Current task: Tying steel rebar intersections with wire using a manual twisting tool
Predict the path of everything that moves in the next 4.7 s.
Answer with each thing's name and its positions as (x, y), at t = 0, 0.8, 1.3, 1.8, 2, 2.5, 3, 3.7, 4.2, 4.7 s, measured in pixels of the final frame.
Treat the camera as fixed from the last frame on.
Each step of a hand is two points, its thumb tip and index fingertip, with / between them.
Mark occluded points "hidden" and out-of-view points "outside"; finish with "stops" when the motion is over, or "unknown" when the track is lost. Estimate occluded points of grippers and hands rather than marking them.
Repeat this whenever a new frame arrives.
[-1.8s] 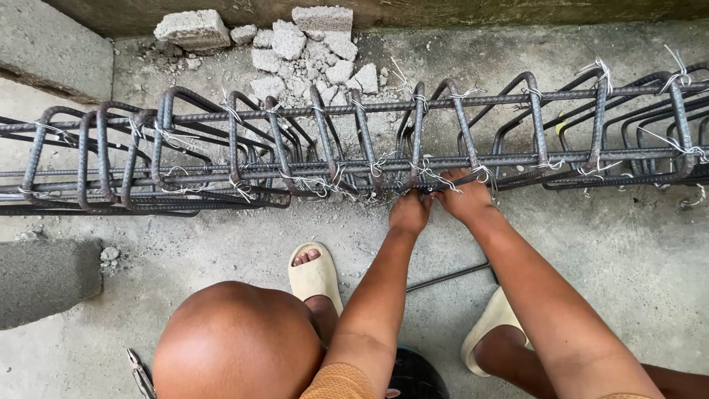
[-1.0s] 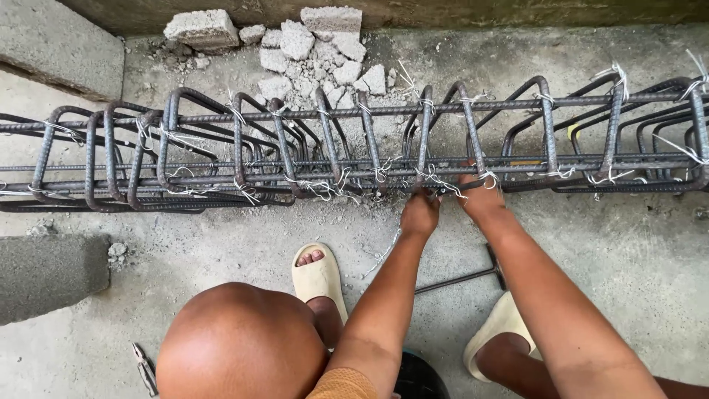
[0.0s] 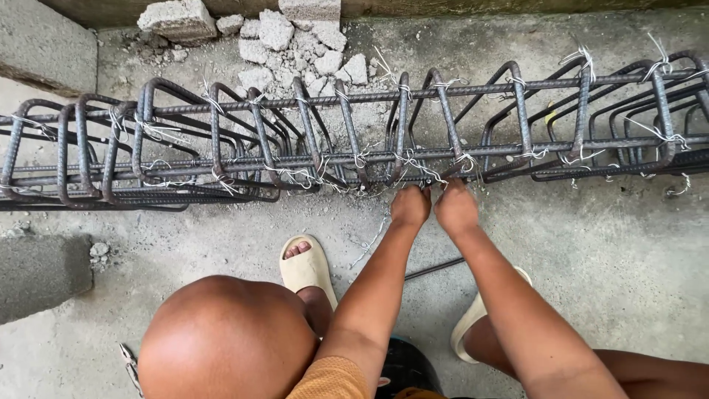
T-handle metal twisting hook: (445, 265) (445, 265) (445, 265) (445, 265) (445, 265) (445, 265) (447, 262) (446, 278) (441, 274) (436, 236)
short tie wire loop: (433, 186) (439, 192) (443, 196) (447, 199) (450, 195) (436, 186) (422, 177) stops
left hand: (426, 192)/(420, 201) (446, 184)/(442, 197) (438, 192)/(439, 201) (444, 194)/(451, 199) (455, 192)/(461, 197) (466, 186)/(471, 191) (427, 204)/(436, 214) (370, 221)/(383, 231) (425, 226)/(443, 239) (440, 210)/(450, 203)
right hand: (446, 195)/(445, 189) (443, 212)/(445, 182) (454, 188)/(449, 184) (447, 190)/(447, 194) (449, 192)/(452, 192) (444, 193)/(451, 197) (477, 236)/(489, 229) (471, 265)/(479, 267) (485, 305)/(475, 289) (433, 298)/(428, 283)

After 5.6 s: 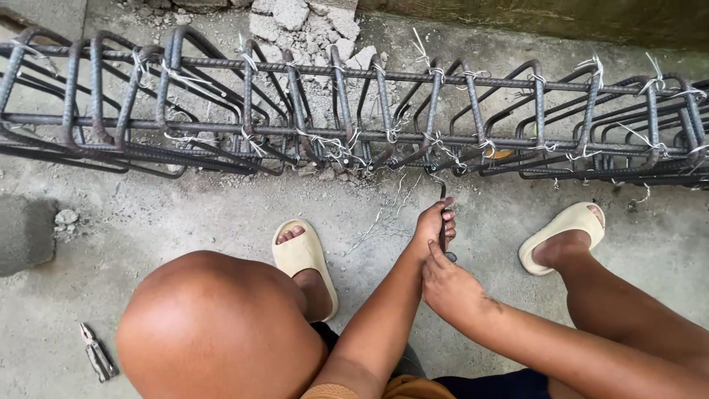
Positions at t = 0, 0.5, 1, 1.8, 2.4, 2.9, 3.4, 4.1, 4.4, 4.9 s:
T-handle metal twisting hook: (443, 227) (437, 223) (433, 229) (434, 230) (432, 240) (426, 243) (419, 244) (420, 242) (423, 243) (430, 244)
left hand: (442, 202)/(451, 199) (444, 195)/(446, 195) (438, 192)/(439, 195) (441, 214)/(441, 216) (438, 224)/(434, 223) (438, 229)/(427, 225) (436, 222)/(424, 219) (435, 215)/(433, 222) (432, 212)/(436, 221) (437, 197)/(445, 195)
right hand: (445, 280)/(440, 266) (433, 272)/(429, 266) (437, 272)/(432, 267) (418, 288)/(444, 255) (430, 264)/(441, 272) (419, 265)/(416, 278) (411, 263)/(411, 274) (420, 256)/(414, 272) (436, 252)/(421, 271) (461, 248)/(431, 264)

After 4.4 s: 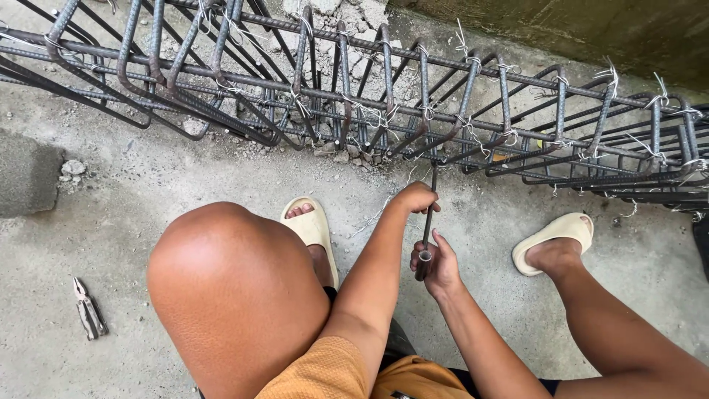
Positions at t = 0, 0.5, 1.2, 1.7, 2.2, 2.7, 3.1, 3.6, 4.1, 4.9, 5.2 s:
T-handle metal twisting hook: (429, 219) (436, 218) (434, 223) (435, 223) (439, 220) (442, 222) (444, 222) (448, 220) (463, 211) (484, 192) (484, 192)
left hand: (434, 199)/(436, 208) (440, 185)/(447, 185) (439, 183)/(446, 181) (437, 183)/(445, 183) (441, 181)/(448, 180) (444, 186)/(445, 182) (446, 186)/(450, 185) (448, 188)/(452, 193) (438, 199)/(440, 205) (420, 224)/(421, 230) (416, 225)/(418, 231)
right hand: (439, 230)/(422, 247) (464, 225)/(434, 239) (463, 224)/(470, 216) (433, 263)/(435, 255) (447, 257)/(446, 262) (451, 266)/(455, 264) (444, 274)/(450, 269) (433, 273)/(449, 273) (454, 256)/(467, 262) (501, 221)/(527, 203) (504, 216)/(513, 208)

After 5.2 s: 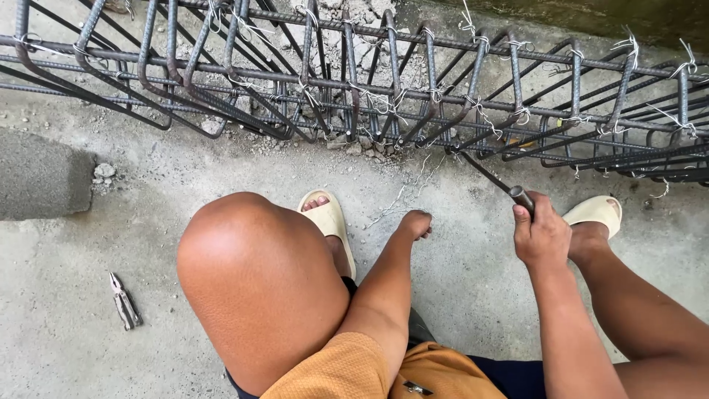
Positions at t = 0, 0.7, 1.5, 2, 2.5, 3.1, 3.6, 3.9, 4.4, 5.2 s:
T-handle metal twisting hook: (495, 181) (507, 192) (510, 195) (496, 204) (484, 211) (583, 239) (618, 219) (625, 155) (559, 158) (591, 82)
left hand: (428, 217)/(430, 223) (426, 213)/(427, 219) (424, 216)/(426, 222) (423, 213)/(426, 220) (432, 219)/(434, 224) (494, 163)/(483, 175) (468, 123)/(477, 125) (471, 126)/(483, 129) (475, 131)/(487, 135) (478, 130)/(490, 134)
right hand: (516, 204)/(526, 195) (566, 215)/(543, 217) (549, 214)/(542, 212) (511, 224)/(509, 213) (549, 241)/(549, 234) (629, 233)/(621, 220) (668, 235)/(654, 209) (665, 210)/(669, 193) (609, 227)/(591, 193) (686, 47)/(706, 52)

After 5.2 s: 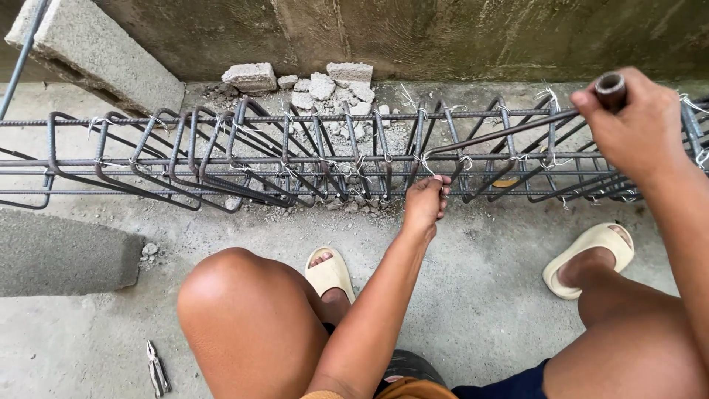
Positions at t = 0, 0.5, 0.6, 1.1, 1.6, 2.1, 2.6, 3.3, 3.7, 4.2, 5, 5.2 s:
T-handle metal twisting hook: (515, 130) (498, 115) (507, 126) (508, 185) (439, 237) (419, 253) (419, 249) (431, 234) (429, 239) (414, 239) (418, 163) (438, 119)
left hand: (439, 180)/(450, 182) (440, 179)/(451, 179) (439, 178)/(451, 179) (436, 179)/(448, 178) (441, 188)/(449, 207) (429, 200)/(439, 224) (431, 197)/(434, 220) (433, 194)/(443, 216) (436, 196)/(447, 215) (400, 174)/(409, 158) (280, 139)/(311, 130) (295, 131)/(325, 125)
right hand: (580, 94)/(597, 95) (561, 53)/(578, 70) (563, 80)/(579, 105) (552, 185)/(553, 198) (436, 252)/(434, 267) (410, 273)/(412, 300) (400, 349)/(398, 325) (423, 272)/(429, 265) (411, 284)/(414, 283) (374, 319)/(373, 304) (433, 182)/(412, 76) (449, 65)/(423, 19)

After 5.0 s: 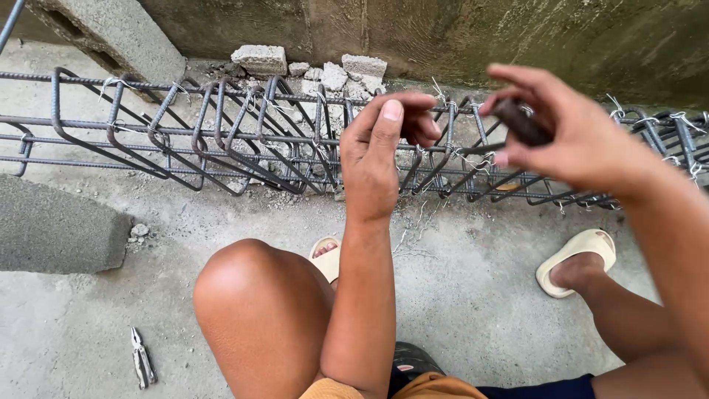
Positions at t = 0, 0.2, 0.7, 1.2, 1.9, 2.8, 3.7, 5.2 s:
T-handle metal twisting hook: (487, 147) (495, 112) (481, 88) (495, 80) (537, 157) (515, 234) (521, 264) (544, 219)
left hand: (396, 107)/(427, 101) (397, 104)/(428, 100) (417, 101)/(446, 102) (437, 102)/(461, 104) (560, 188)/(540, 129) (515, 307)/(501, 311) (454, 314)/(441, 317) (470, 293)/(460, 299)
right hand: (502, 165)/(491, 66) (515, 61)/(493, 17) (507, 21)/(535, 29) (496, 16)/(521, 20) (541, 124)/(561, 96) (578, 250)/(602, 245) (569, 259)/(584, 246) (605, 236)/(623, 232)

